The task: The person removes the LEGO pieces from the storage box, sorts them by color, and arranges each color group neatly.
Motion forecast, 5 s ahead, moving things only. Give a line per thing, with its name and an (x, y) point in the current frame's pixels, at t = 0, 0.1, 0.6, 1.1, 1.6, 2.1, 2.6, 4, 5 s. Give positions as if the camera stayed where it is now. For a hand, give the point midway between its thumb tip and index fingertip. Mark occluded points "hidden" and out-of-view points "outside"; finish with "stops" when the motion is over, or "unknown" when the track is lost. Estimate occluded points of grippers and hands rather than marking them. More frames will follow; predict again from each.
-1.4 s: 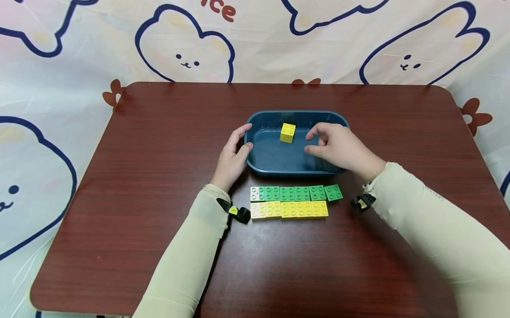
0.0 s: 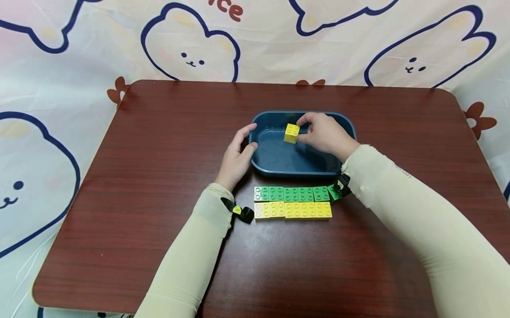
yellow square LEGO brick: (292, 133) (292, 133) (293, 134) (298, 136) (306, 139) (303, 141) (301, 145) (338, 189) (343, 213)
right hand: (291, 132) (291, 132) (292, 135) (297, 135) (306, 138) (304, 140) (301, 144) (341, 193) (344, 215)

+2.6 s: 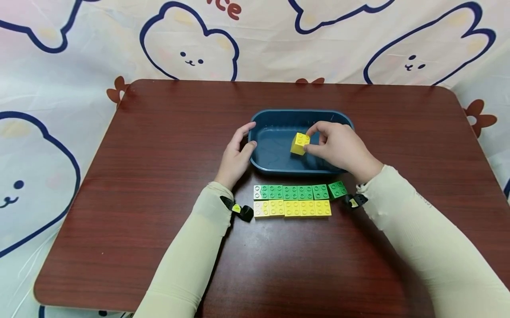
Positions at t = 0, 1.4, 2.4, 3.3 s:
yellow square LEGO brick: (300, 144) (336, 188) (341, 211) hidden
right hand: (300, 143) (340, 191) (343, 213) unknown

